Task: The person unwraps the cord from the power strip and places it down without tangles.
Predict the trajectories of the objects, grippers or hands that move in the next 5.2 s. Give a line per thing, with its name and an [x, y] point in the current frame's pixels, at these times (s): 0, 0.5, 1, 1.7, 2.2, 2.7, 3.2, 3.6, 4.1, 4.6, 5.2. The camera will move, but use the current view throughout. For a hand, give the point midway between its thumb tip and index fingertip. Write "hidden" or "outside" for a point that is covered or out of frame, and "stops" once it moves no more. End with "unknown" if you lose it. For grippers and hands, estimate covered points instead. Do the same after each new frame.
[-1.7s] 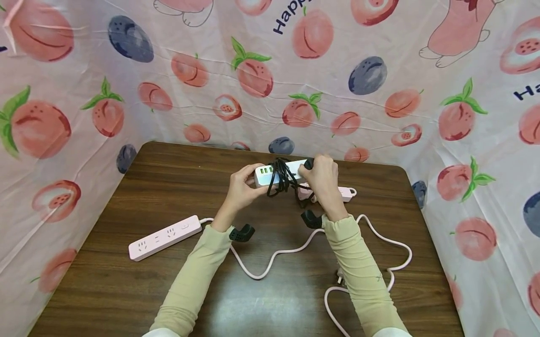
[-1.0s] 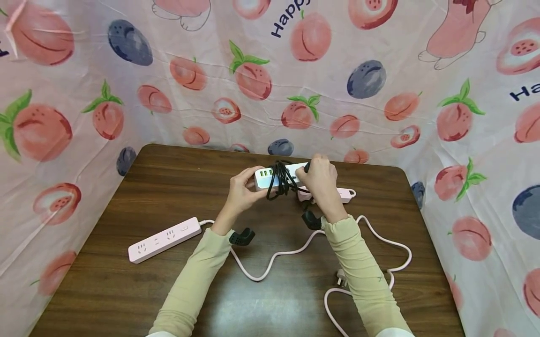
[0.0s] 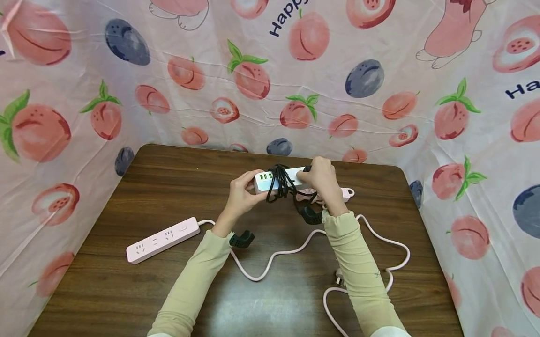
white power strip with black cord: [287, 179] [287, 178] [285, 174] [286, 177] [279, 172] [269, 166] [269, 179] [260, 166] [240, 161] [223, 157] [223, 158]
left hand: [258, 182] [258, 181] [256, 179] [256, 181] [250, 178] [240, 173] [239, 181] [230, 173] [210, 169] [195, 167] [194, 167]
right hand: [299, 175] [297, 175] [295, 169] [296, 175] [288, 168] [294, 190] [334, 150] [319, 186] [353, 188] [409, 200] [396, 236]

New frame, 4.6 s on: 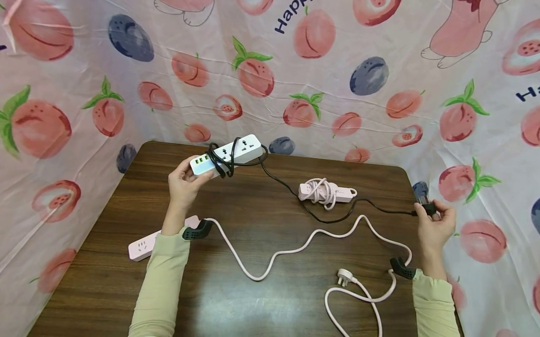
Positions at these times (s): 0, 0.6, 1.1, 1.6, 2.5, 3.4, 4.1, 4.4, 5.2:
white power strip with black cord: [226, 156] [225, 157] [227, 157] [230, 158] [239, 162] [239, 164] [237, 165] [242, 174] [234, 160]
left hand: [198, 165] [196, 166] [198, 166] [199, 167] [208, 169] [208, 170] [205, 171] [210, 175] [204, 167]
right hand: [413, 202] [398, 237] [393, 248] [385, 230] [271, 172] [290, 185] [297, 165] [313, 158] [299, 208]

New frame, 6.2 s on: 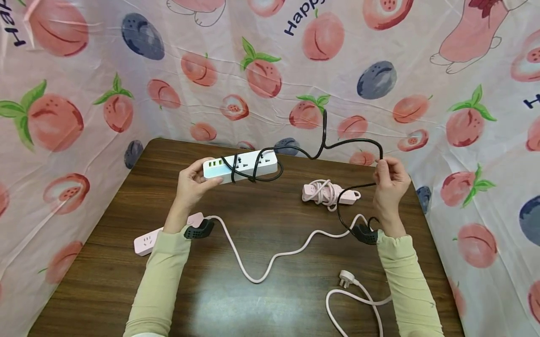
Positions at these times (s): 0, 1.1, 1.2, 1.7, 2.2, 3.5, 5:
white power strip with black cord: [240, 167] [216, 156] [216, 156] [221, 158] [237, 161] [235, 162] [220, 169]
left hand: [209, 170] [185, 163] [186, 164] [192, 166] [206, 167] [204, 169] [190, 173]
right hand: [367, 160] [398, 222] [394, 227] [374, 213] [287, 194] [278, 199] [373, 156]

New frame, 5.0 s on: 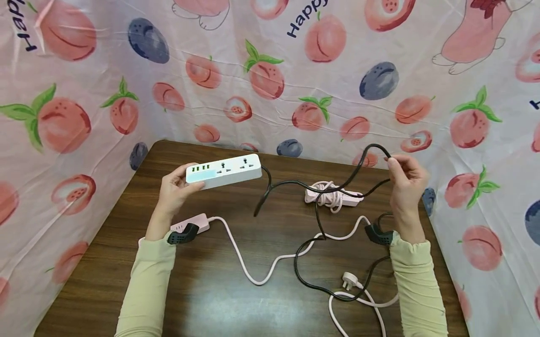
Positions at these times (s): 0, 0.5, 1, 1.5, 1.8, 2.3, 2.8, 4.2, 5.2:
white power strip with black cord: [224, 171] [194, 171] [187, 189] [188, 197] [187, 199] [184, 205] stops
left hand: [194, 175] [166, 177] [160, 192] [162, 198] [162, 202] [161, 210] [167, 200] [287, 183] [305, 193]
right hand: [376, 158] [408, 198] [388, 225] [377, 230] [372, 239] [368, 253] [364, 251] [337, 186] [335, 184]

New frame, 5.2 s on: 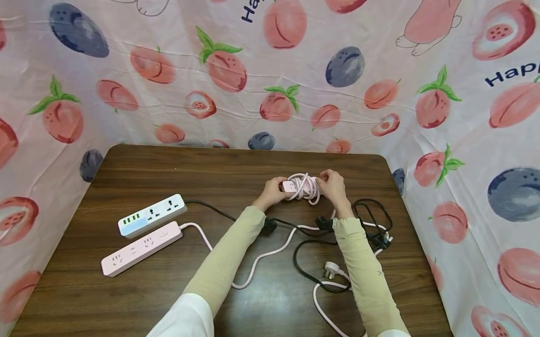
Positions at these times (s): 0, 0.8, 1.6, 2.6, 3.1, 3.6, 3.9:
small pink power strip wrapped in cord: [307, 187] [306, 190] [283, 179] [246, 171] [249, 173] [255, 176] [255, 178]
left hand: [282, 186] [280, 191] [251, 181] [214, 176] [220, 179] [227, 181] [226, 182]
right hand: [309, 178] [309, 176] [291, 165] [253, 161] [256, 168] [259, 171] [258, 172]

